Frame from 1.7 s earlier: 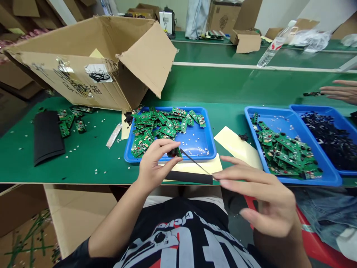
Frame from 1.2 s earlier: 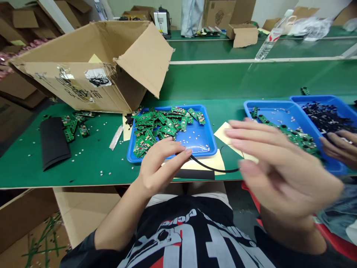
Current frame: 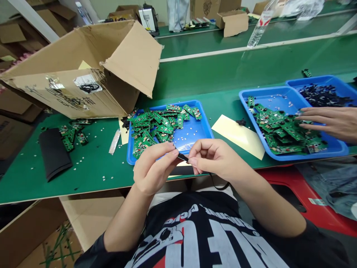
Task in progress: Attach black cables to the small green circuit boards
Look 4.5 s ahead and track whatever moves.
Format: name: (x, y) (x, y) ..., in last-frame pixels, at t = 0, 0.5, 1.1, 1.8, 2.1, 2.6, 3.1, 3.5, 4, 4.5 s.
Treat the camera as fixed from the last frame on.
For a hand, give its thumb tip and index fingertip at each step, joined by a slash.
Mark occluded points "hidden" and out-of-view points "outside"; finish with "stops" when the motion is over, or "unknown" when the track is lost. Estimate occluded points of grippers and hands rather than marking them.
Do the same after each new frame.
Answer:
small green circuit board: (181, 157) (182, 158) (180, 160) (181, 166) (180, 160) (181, 157) (182, 153) (182, 154) (182, 152) (186, 151)
thin black cable strip: (213, 181) (212, 179) (196, 152) (187, 159) (199, 151) (192, 152) (185, 153) (184, 156) (184, 149) hidden
left hand: (178, 158)/(180, 154) (181, 159)/(182, 156) (178, 154)/(185, 140) (188, 160)/(188, 177) (187, 161)/(193, 156) (185, 156)/(192, 148) (180, 155)/(183, 144) (183, 158)/(183, 145) (183, 155)/(189, 141) (183, 150)/(184, 138)
right hand: (186, 164)/(191, 162) (185, 162)/(193, 159) (188, 153)/(183, 156) (192, 159)/(191, 163) (207, 141)/(206, 119) (193, 150)/(186, 146) (188, 158)/(185, 154) (186, 158)/(187, 157) (188, 152)/(184, 158) (209, 137)/(210, 133)

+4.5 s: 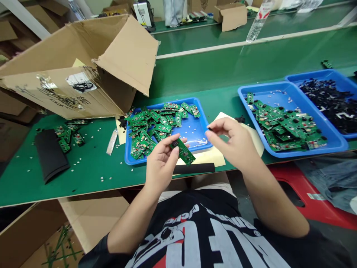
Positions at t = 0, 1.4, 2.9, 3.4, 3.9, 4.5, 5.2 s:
small green circuit board: hidden hidden (164, 153) (181, 164) (187, 165) stops
small black plastic piece: hidden hidden (193, 151) (185, 155) (182, 152) stops
left hand: (180, 150)/(181, 137) (147, 159)/(148, 154) (166, 162)/(163, 151) (180, 161)/(177, 149) (183, 157)/(186, 146) (181, 154)/(186, 145) (183, 154)/(188, 148)
right hand: (206, 136)/(207, 132) (257, 122)/(254, 118) (197, 153)/(191, 151) (190, 154)/(186, 156) (188, 153)/(183, 156) (186, 151)/(183, 155) (187, 150)/(186, 148)

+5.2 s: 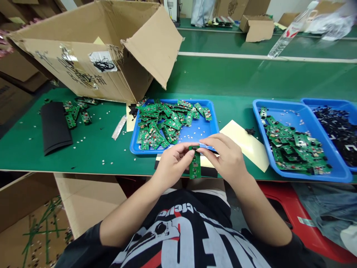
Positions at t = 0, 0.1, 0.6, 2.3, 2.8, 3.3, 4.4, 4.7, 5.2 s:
small green circuit board: (195, 163) (194, 163) (194, 168) (187, 146) (195, 151) (190, 152) (199, 163) (192, 157) (190, 163)
thin black cable strip: hidden hidden hidden (204, 144) (198, 151) (195, 153) (215, 151) (216, 150) (201, 156)
left hand: (196, 152)/(201, 147) (195, 152)/(200, 147) (196, 157)/(201, 153) (190, 151)/(196, 140) (189, 151)/(196, 146) (189, 151)/(188, 144) (191, 155)/(206, 158) (192, 146)/(200, 155) (197, 155)/(191, 177)
right hand: (201, 149)/(199, 147) (202, 149)/(198, 148) (203, 149)/(198, 150) (307, 144)/(311, 127) (201, 154)/(197, 157) (198, 157)/(197, 156) (201, 148)/(200, 152) (205, 149)/(201, 148) (207, 153)/(202, 159)

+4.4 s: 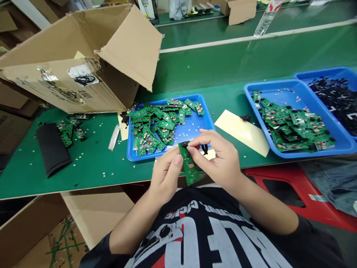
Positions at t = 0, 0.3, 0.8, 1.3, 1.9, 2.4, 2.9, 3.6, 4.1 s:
small green circuit board: (190, 163) (183, 158) (183, 164) (181, 154) (186, 152) (182, 152) (183, 158) (186, 152) (186, 152)
thin black cable strip: (204, 148) (206, 147) (193, 155) (203, 145) (192, 153) (188, 152) (189, 160) (203, 151) (203, 149)
left hand: (180, 156)/(198, 156) (181, 147)/(192, 154) (187, 155)/(186, 177) (186, 161)/(189, 148) (180, 155)/(186, 150) (181, 154)/(180, 147) (183, 161)/(176, 152) (185, 154)/(187, 136) (185, 150)/(187, 137)
right hand: (190, 147)/(189, 151) (194, 147)/(189, 147) (197, 151)/(194, 157) (289, 113)/(281, 87) (194, 162)/(187, 153) (189, 158)/(189, 153) (190, 162)/(187, 160) (190, 150)/(186, 153) (191, 147)/(186, 145)

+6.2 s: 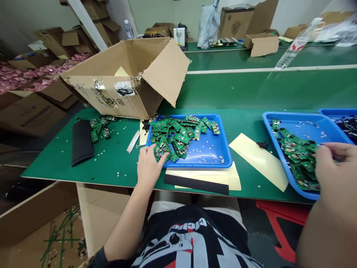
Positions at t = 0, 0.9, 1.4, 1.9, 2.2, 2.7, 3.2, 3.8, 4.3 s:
small green circuit board: hidden (172, 157) (181, 158) (201, 164) (205, 167) (211, 173) (212, 175) (214, 176) (211, 172)
small black plastic piece: hidden (224, 160) (219, 161) (215, 164) (213, 163) (215, 164) (212, 163) stops
left hand: (167, 153)/(157, 145) (173, 159)/(168, 158) (184, 159)/(182, 151) (207, 169)/(203, 161) (212, 171)/(206, 165) (216, 173)/(215, 159) (210, 168)/(213, 162) (213, 167)/(213, 161) (211, 166)/(214, 161)

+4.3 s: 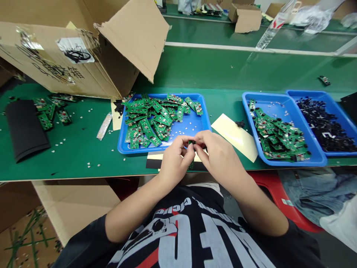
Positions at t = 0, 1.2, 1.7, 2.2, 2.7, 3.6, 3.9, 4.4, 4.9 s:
small green circuit board: (192, 153) (189, 154) (193, 152) (195, 154) (194, 153) (187, 156) (188, 154) (188, 155) (188, 144)
thin black cable strip: hidden (214, 145) (200, 141) (202, 141) (202, 141) (193, 141) (193, 140) (194, 144) (200, 131)
left hand: (192, 146)/(195, 141) (192, 143)/(193, 136) (192, 140)/(189, 136) (196, 145)/(192, 137) (195, 143)/(191, 138) (189, 139)/(192, 139) (187, 140)/(192, 138) (191, 145)/(192, 129) (187, 145)/(189, 129)
right hand: (197, 144)/(194, 145) (200, 141)/(193, 143) (203, 142)/(198, 146) (199, 140)/(196, 145) (200, 141)/(196, 146) (199, 144)/(196, 147) (199, 143)/(196, 147) (202, 143)/(192, 138) (192, 147)/(191, 138)

